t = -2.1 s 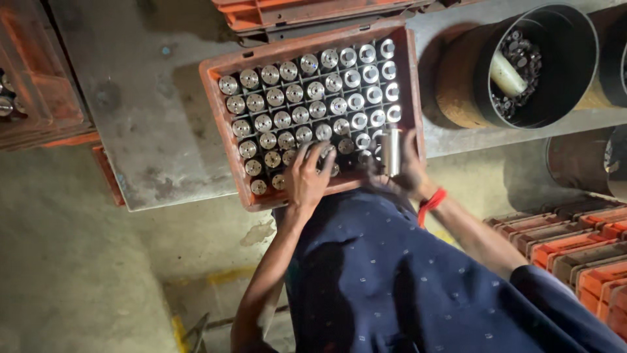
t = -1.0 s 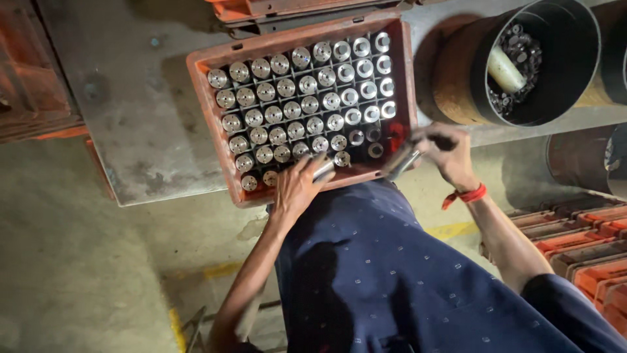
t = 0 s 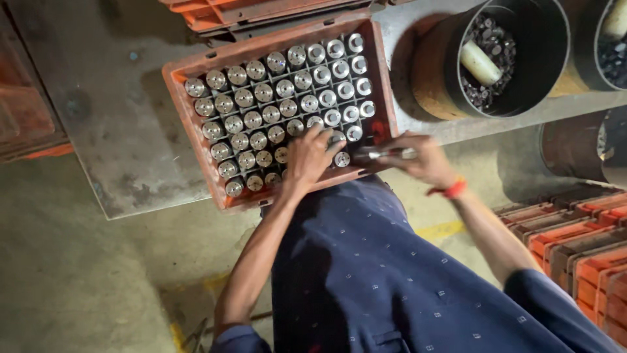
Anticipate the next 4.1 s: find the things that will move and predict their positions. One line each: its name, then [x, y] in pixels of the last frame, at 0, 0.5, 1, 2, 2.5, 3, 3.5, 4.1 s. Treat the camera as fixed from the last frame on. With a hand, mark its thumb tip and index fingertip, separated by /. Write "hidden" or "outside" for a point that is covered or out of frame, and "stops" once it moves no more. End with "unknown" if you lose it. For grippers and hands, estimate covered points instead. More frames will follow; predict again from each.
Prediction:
left hand: [343, 143]/[331, 133] [337, 152]/[335, 134] [338, 148]/[333, 129] [334, 114]/[320, 106] [330, 114]/[325, 104] [326, 99]/[311, 92] [298, 73]/[315, 78] [321, 73]/[305, 67]
right hand: [384, 157]/[384, 145] [361, 166]/[356, 145] [363, 140]/[358, 127] [348, 118]/[344, 106] [358, 108]/[365, 90] [344, 98]/[339, 81] [370, 73]/[370, 57] [328, 69]/[329, 57]

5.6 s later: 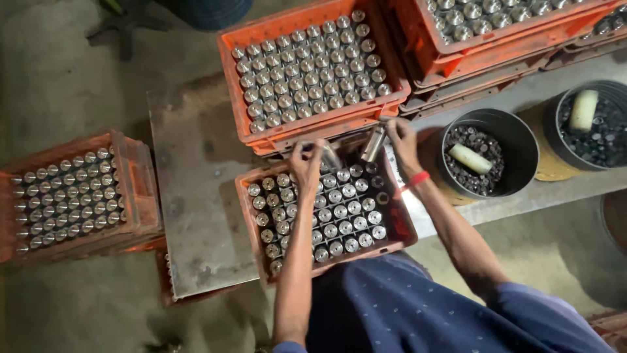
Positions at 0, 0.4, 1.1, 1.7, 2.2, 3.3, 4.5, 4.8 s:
left hand: [318, 143]/[306, 143] [340, 167]/[335, 152] [371, 150]/[361, 138] [361, 157]/[361, 145] [381, 183]/[369, 180] [327, 197]/[329, 189] [241, 252]/[220, 262] [248, 253]/[231, 259]
right hand: [374, 131]/[373, 130] [356, 164]/[356, 147] [369, 171]/[375, 158] [376, 188]/[375, 167] [377, 206]/[380, 191] [403, 193]/[423, 166] [434, 188]/[425, 161] [444, 167]/[439, 162]

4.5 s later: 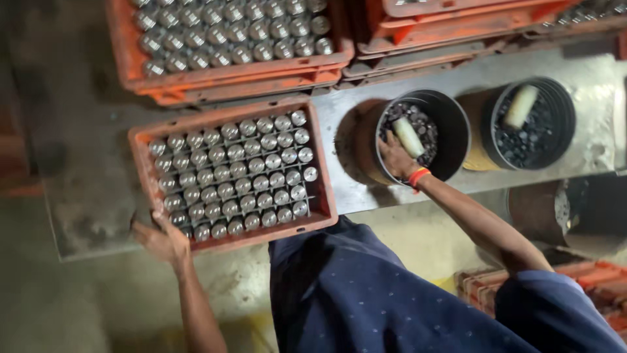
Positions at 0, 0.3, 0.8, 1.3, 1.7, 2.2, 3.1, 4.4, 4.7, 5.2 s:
handful of small dark metal rings: hidden hidden [416, 137] [430, 139] [400, 169] [237, 216] [210, 247] [228, 230] [220, 231] [228, 225]
left hand: [155, 207]/[131, 215] [163, 210]/[143, 214] [170, 213]/[153, 215] [190, 206]/[177, 215] [208, 194]/[202, 200] [232, 209]/[253, 198] [193, 237]/[205, 230] [219, 213]/[225, 209] [202, 219]/[215, 218] [210, 208]/[223, 203]
right hand: [373, 157]/[369, 127] [386, 137]/[382, 131] [401, 133]/[400, 133] [417, 133]/[418, 126] [412, 138]/[403, 142] [225, 210]/[228, 209] [228, 225]/[225, 216] [235, 211]/[232, 203] [230, 177]/[231, 172] [233, 194]/[235, 185]

